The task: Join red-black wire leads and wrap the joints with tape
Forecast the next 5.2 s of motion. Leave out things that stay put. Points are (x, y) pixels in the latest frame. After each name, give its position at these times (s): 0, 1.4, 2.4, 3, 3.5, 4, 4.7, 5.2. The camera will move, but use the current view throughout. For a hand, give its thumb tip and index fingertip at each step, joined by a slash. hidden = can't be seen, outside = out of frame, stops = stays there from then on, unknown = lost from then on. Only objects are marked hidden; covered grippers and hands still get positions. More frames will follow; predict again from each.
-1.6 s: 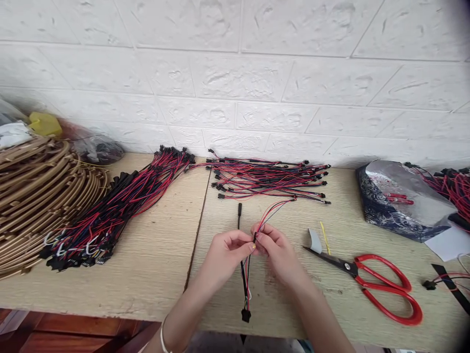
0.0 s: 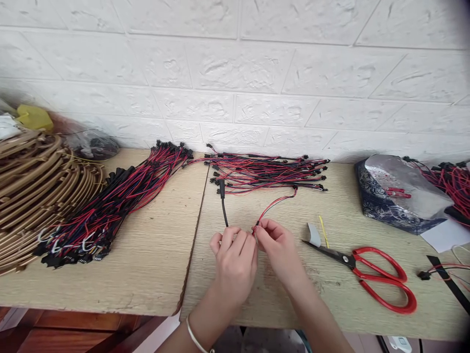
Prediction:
left hand: (252, 237)/(256, 250) (241, 237)/(224, 213) unknown
right hand: (251, 229)/(258, 235) (255, 222)/(255, 237) (137, 144)/(154, 146) (258, 201)/(252, 197) (298, 211)/(285, 206) (307, 194)/(299, 194) (315, 172)/(308, 174) (364, 57)/(355, 62)

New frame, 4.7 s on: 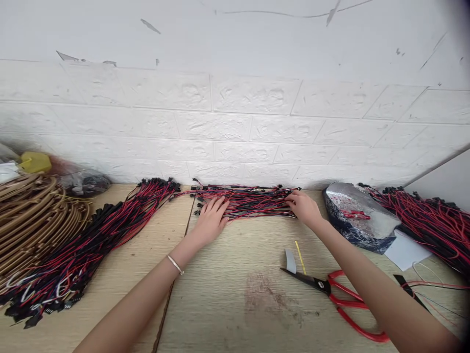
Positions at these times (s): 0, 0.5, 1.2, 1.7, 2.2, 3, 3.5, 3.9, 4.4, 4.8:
red-black wire harness: hidden (258, 161) (249, 91) hidden (212, 330) (210, 287) (203, 292) (212, 285) (236, 236) (224, 221)
red-black wire harness with taped joint: hidden hidden (252, 264) hidden hidden (248, 219) stops
left hand: (226, 217)/(231, 202) (236, 192)/(226, 173) (128, 175)/(117, 160) unknown
right hand: (289, 201)/(285, 202) (292, 129)/(287, 131) outside unknown

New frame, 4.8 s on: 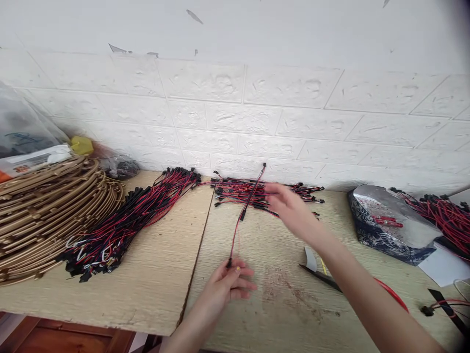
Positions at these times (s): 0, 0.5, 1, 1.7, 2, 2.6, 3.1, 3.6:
red-black wire harness: (245, 211) (240, 223) (241, 225) (250, 220) (252, 219) (252, 218) (244, 221) (244, 230)
left hand: (245, 266)/(244, 267) (215, 257)/(221, 266) (222, 267)/(219, 264) (229, 262)/(222, 270) (233, 269)/(227, 278) (235, 276)/(228, 283) (255, 283)/(258, 263) (265, 296)/(266, 263)
right hand: (268, 197)/(264, 191) (237, 267)/(237, 282) (227, 261)/(225, 273) (227, 258)/(226, 268) (235, 247)/(233, 261) (253, 205)/(254, 214) (238, 210)/(242, 215) (238, 218)/(239, 227)

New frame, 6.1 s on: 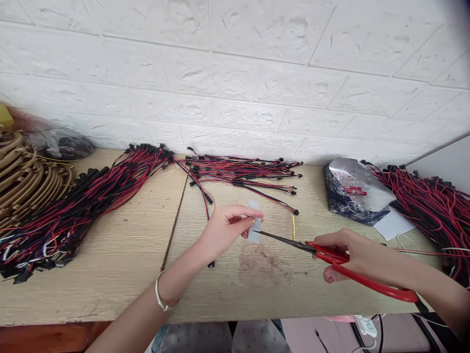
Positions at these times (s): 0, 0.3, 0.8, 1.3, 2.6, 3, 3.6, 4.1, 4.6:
red-handled scissors: (334, 258) (334, 254) (331, 249) (331, 247) (335, 249) (343, 252) (352, 256) (345, 253) (343, 249)
grey-and-black tape strip: (254, 223) (255, 223) (254, 222) (253, 220) (259, 221) (268, 229) (277, 238) stops
left hand: (255, 221)/(265, 219) (257, 222)/(265, 220) (255, 221)/(262, 218) (255, 220)/(263, 215) (260, 244)/(269, 209) (245, 238)/(251, 195) (251, 232)/(253, 200) (252, 242)/(254, 222) (243, 245)/(244, 225)
right hand: (321, 275)/(334, 267) (320, 273)/(343, 260) (318, 272)/(342, 258) (319, 269)/(344, 250) (323, 268)/(349, 253) unknown

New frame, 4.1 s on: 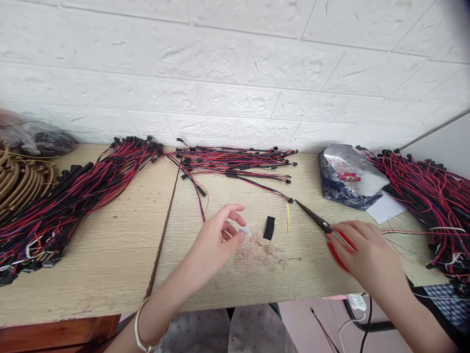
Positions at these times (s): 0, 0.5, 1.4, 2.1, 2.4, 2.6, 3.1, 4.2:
grey-and-black tape strip: (269, 227) (268, 227) (320, 205) (320, 204) (324, 203) (326, 203) (331, 223) (325, 224)
small grey-and-black tape piece: (246, 231) (236, 234) (239, 235) (239, 235) (238, 235) stops
left hand: (245, 233)/(246, 213) (235, 236)/(236, 216) (239, 236)/(238, 217) (239, 236)/(238, 217) (238, 235)/(236, 218) (238, 237)/(236, 219) stops
right hand: (327, 236)/(326, 231) (281, 229)/(271, 227) (321, 208)/(320, 213) (319, 209)/(316, 215) unknown

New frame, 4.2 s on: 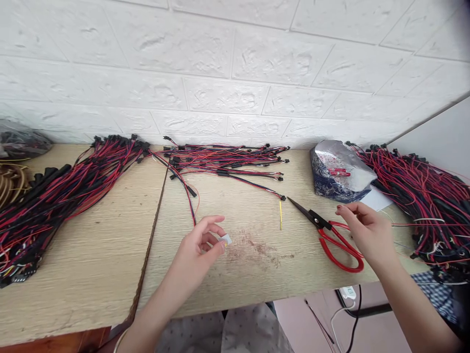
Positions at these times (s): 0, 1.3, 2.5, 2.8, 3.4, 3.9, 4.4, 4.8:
red-black wire harness: (189, 196) (193, 201) (215, 215) (210, 211) (193, 220) (185, 224) (180, 228) (194, 228)
small grey-and-black tape piece: (226, 239) (226, 235) (230, 211) (220, 205) (230, 237) (241, 271) (227, 268) (237, 280)
left hand: (226, 240)/(225, 222) (193, 251)/(195, 256) (213, 274)/(201, 275) (216, 275)/(204, 275) (211, 275)/(193, 286) (202, 266)/(218, 250) (209, 270)/(212, 267) (207, 246)/(194, 230)
right hand: (338, 209)/(338, 217) (228, 230)/(229, 239) (229, 212)/(200, 223) (221, 205)/(200, 215) (228, 234)/(209, 248) (240, 264)/(219, 290) (226, 258)/(212, 298) (236, 273)/(223, 313)

